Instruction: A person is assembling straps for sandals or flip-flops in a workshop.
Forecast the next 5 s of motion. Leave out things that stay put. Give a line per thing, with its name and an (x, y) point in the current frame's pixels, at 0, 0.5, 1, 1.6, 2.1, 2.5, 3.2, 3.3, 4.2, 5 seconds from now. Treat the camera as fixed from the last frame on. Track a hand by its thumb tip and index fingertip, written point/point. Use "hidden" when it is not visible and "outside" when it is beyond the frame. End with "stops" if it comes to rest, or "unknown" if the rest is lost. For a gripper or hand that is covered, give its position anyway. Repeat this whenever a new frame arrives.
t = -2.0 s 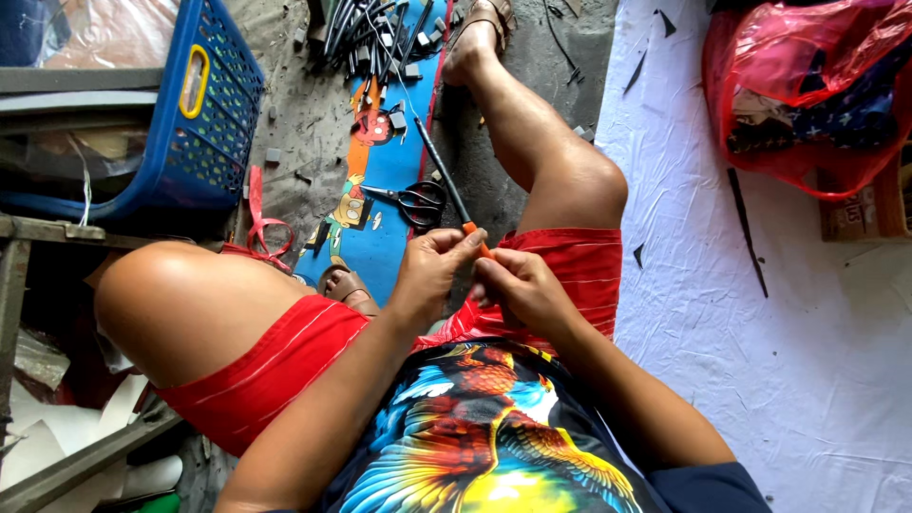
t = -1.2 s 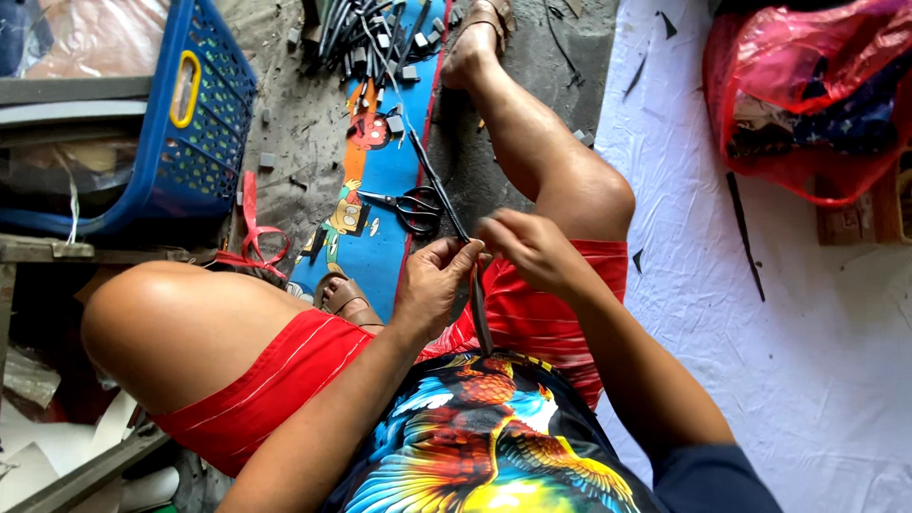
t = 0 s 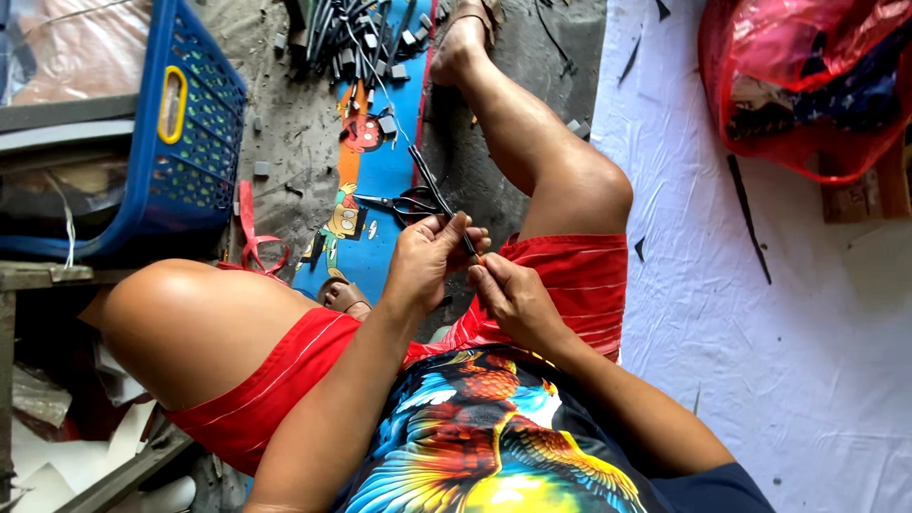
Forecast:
black tubular strap: (439, 197) (456, 192) (457, 178) (457, 177) (451, 183) (438, 184) (438, 172) (438, 173) (428, 205) (445, 199)
pulling wire with orange ribbon: (398, 125) (415, 115) (415, 104) (415, 100) (410, 111) (393, 93) (398, 94) (397, 96) (387, 127) (404, 126)
grey foam strip: hidden hidden hidden hidden hidden hidden (484, 294) (475, 295) (471, 329) (495, 281)
left hand: (465, 213)/(469, 221) (475, 233)/(430, 198) (476, 223)/(488, 219) (477, 218)/(451, 186) (478, 201)/(482, 208) (455, 190)/(459, 198) (480, 228)/(490, 225) (485, 233)/(494, 227) (463, 275)/(462, 243) (468, 260)/(486, 234)
right hand: (473, 269)/(477, 296) (491, 258)/(489, 287) (496, 247)/(494, 277) (497, 248)/(492, 272) (491, 251)/(480, 276) (485, 258)/(478, 286) (499, 255)/(495, 258) (497, 234)/(502, 220) (456, 284)/(469, 288) (497, 289)/(496, 302)

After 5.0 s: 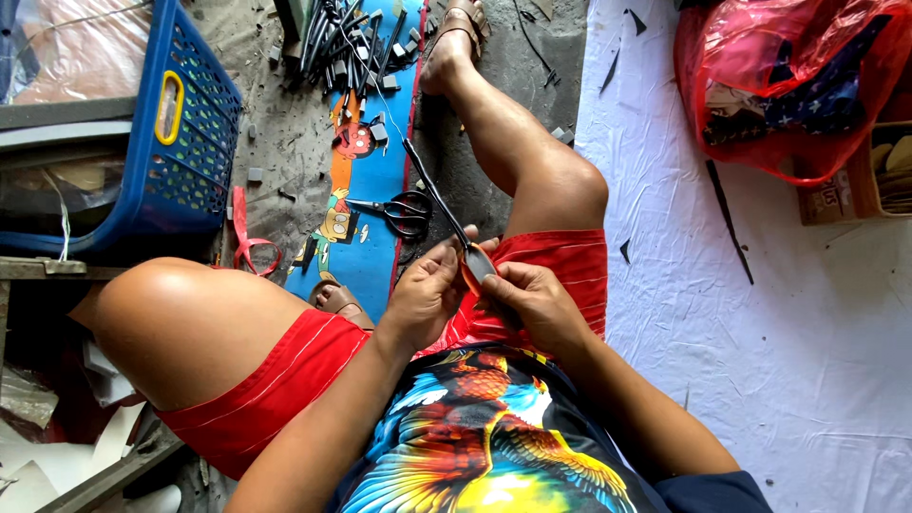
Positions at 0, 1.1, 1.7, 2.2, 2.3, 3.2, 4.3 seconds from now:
grey foam strip: (483, 271) (500, 297) (487, 281) (484, 286) (484, 288) (478, 298) (477, 312)
left hand: (457, 250)/(474, 226) (488, 265)/(486, 258) (483, 275)/(487, 267) (485, 258)/(491, 277) (486, 262)/(490, 280) (475, 256)/(482, 257) (487, 267)/(493, 276)
right hand: (485, 279)/(485, 291) (492, 267)/(488, 263) (485, 278)/(487, 270) (489, 297)/(479, 289) (493, 295)/(486, 282) (488, 267)/(473, 282) (478, 250)/(470, 241)

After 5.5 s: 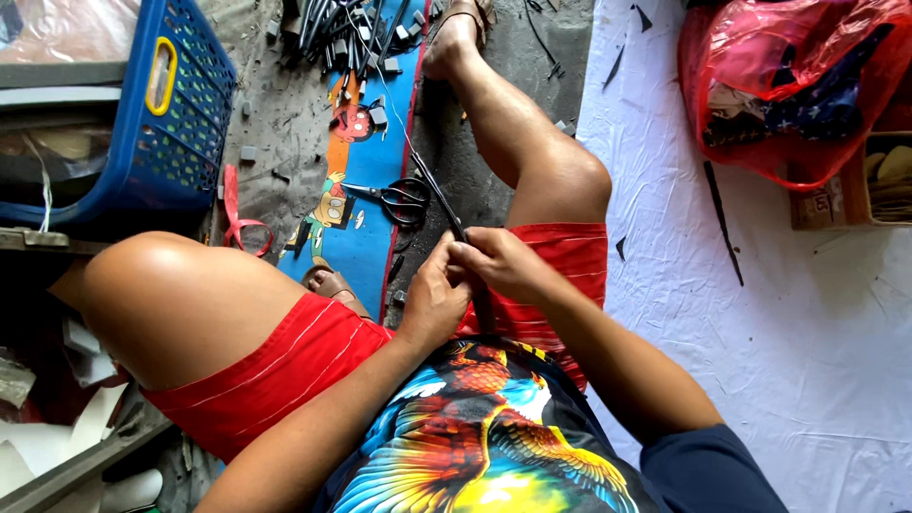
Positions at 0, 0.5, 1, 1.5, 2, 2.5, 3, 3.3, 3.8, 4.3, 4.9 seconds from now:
black tubular strap: (440, 200) (449, 206) (460, 211) (470, 208) (475, 204) (467, 210) (478, 194) (468, 215) (487, 236) (488, 237) (483, 226)
pulling wire with orange ribbon: (400, 125) (399, 112) (410, 119) (421, 124) (428, 121) (418, 121) (421, 105) (409, 104) (422, 121) (431, 135) (427, 134)
grey foam strip: (479, 306) (493, 297) (508, 288) (524, 277) (519, 285) (515, 293) hidden hidden hidden hidden hidden
left hand: (480, 275)/(461, 226) (446, 192)/(457, 192) (470, 213)/(483, 216) (508, 238)/(509, 230) (515, 241)/(525, 253) (509, 239)/(512, 254) (477, 273)/(470, 287) (462, 182)/(475, 194) (490, 210)/(495, 211) (522, 251)/(519, 269) (528, 264)/(519, 272)
right hand: (451, 252)/(458, 267) (470, 260)/(477, 295) (481, 270)/(479, 299) (495, 271)/(496, 267) (511, 271)/(499, 283) (502, 281)/(500, 275) (497, 224)/(485, 247) (486, 258)/(490, 274) (506, 283)/(519, 287) (513, 298)/(520, 305) (506, 286)/(515, 291)

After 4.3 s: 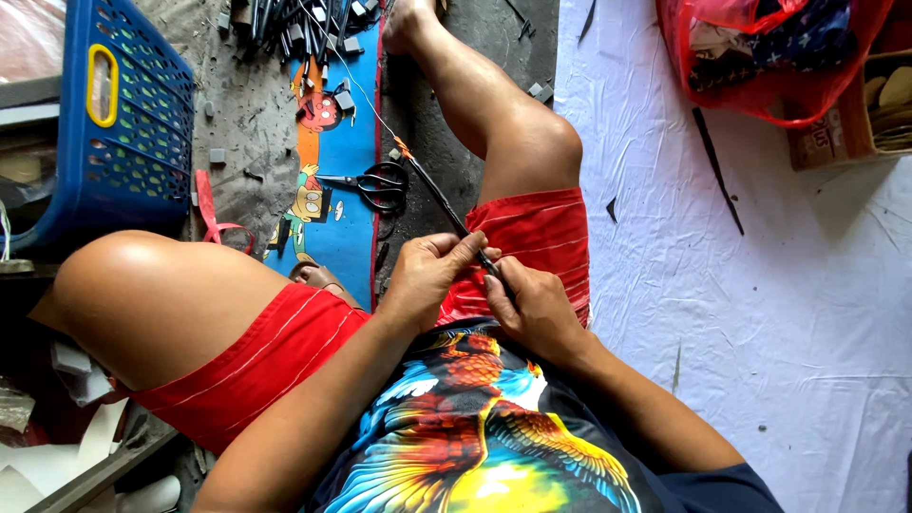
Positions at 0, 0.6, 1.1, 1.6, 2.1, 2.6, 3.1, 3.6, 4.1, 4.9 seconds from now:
black tubular strap: (455, 219) (448, 209) (452, 228) (450, 222) (455, 224) (470, 220) (467, 214) (466, 204) stops
pulling wire with orange ribbon: (379, 120) (376, 119) (366, 111) (370, 114) (372, 115) (389, 111) (389, 112) (395, 101) (391, 104) (388, 110)
left hand: (489, 230)/(489, 249) (497, 243)/(491, 252) (433, 179)/(445, 187) (437, 182)/(449, 187) (433, 173)/(444, 179) (514, 254)/(513, 249) (517, 243)/(513, 250) (510, 263)/(520, 243) (509, 240)/(516, 241) (498, 245)/(502, 264)
right hand: (488, 280)/(497, 286) (479, 268)/(489, 273) (478, 275)/(498, 292) (456, 249)/(460, 248) (489, 292)/(502, 274) (522, 284)/(508, 299) (514, 271)/(501, 262) (526, 264)/(516, 264) (519, 268)/(508, 274) (506, 271)/(492, 274)

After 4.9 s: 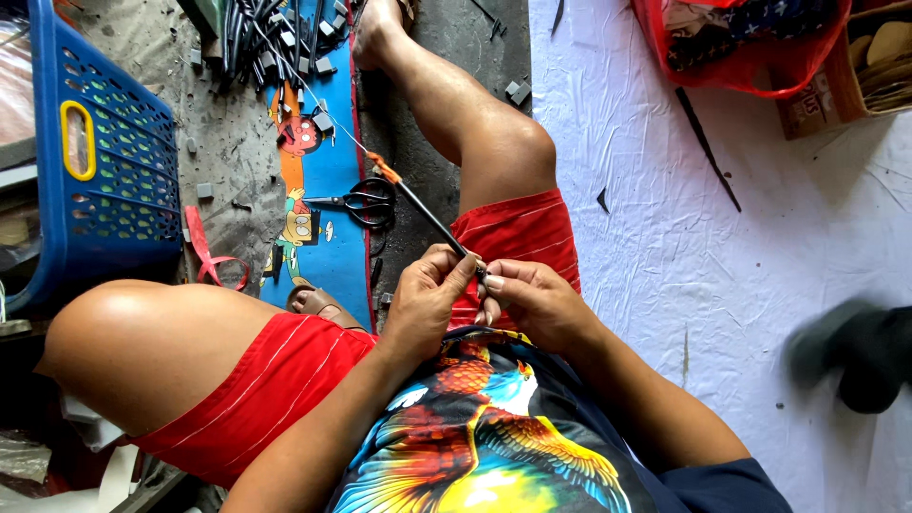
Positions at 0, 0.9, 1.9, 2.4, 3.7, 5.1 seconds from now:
black tubular strap: (436, 225) (425, 230) (377, 219) (437, 239) (377, 148) (376, 181)
pulling wire with orange ribbon: (349, 137) (340, 145) (283, 148) (308, 164) (243, 75) (235, 91)
grey foam strip: hidden hidden (441, 250) (460, 243) (386, 149) hidden
left hand: (476, 259)/(483, 277) (434, 224)/(439, 221) (376, 205)/(377, 207) (452, 249)/(454, 231) (365, 144)/(380, 135) (359, 176)/(356, 177)
right hand: (487, 283)/(473, 288) (464, 275)/(459, 287) (437, 256)/(432, 238) (460, 244)/(452, 242) (387, 145)/(387, 148) (405, 186)/(427, 213)

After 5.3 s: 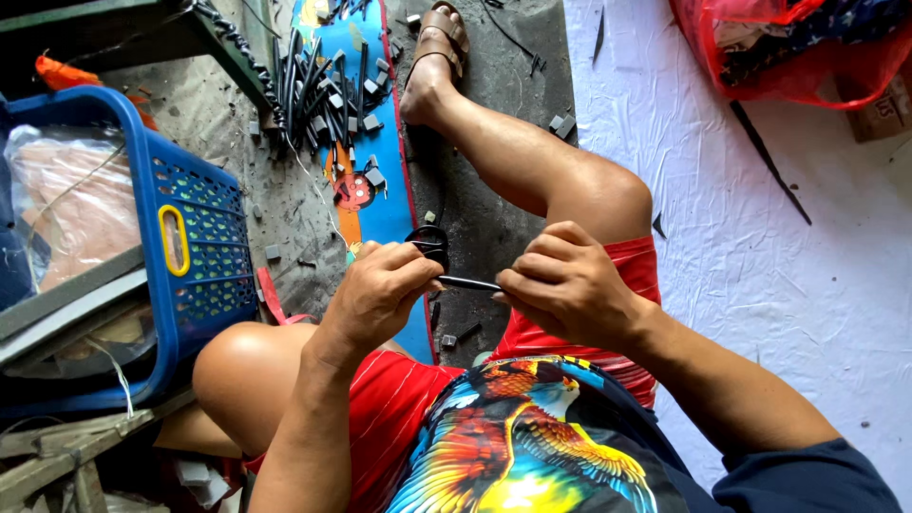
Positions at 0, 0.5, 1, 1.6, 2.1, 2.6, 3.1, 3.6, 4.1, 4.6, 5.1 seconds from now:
black tubular strap: (465, 282) (464, 260) (481, 272) (487, 283) (529, 297) (477, 281) (408, 329) (384, 361) (434, 337) (601, 364) (268, 259)
pulling wire with orange ribbon: (333, 217) (331, 218) (345, 221) (355, 218) (402, 195) (383, 184) (345, 225) (302, 222) (323, 198) (408, 190) (408, 190)
grey foam strip: hidden (507, 262) (494, 271) hidden hidden hidden hidden hidden hidden hidden (182, 220)
left hand: (443, 282)/(438, 282) (446, 268)/(443, 255) (473, 275)/(484, 276) (434, 281)/(422, 268) (451, 263)/(445, 238) (440, 269)/(429, 276) (387, 348)/(373, 333) (312, 347)/(324, 340) (374, 302)/(390, 298) (580, 321)/(578, 323) (236, 235)/(245, 221)
right hand: (499, 293)/(503, 287) (508, 270)/(497, 248) (500, 273)/(495, 271) (547, 301)/(548, 304) (583, 330)/(574, 350) (455, 291)/(448, 278) (388, 348)/(385, 351) (424, 387)/(430, 391) (479, 379)/(481, 393) (630, 393)/(640, 416) (354, 304)/(346, 321)

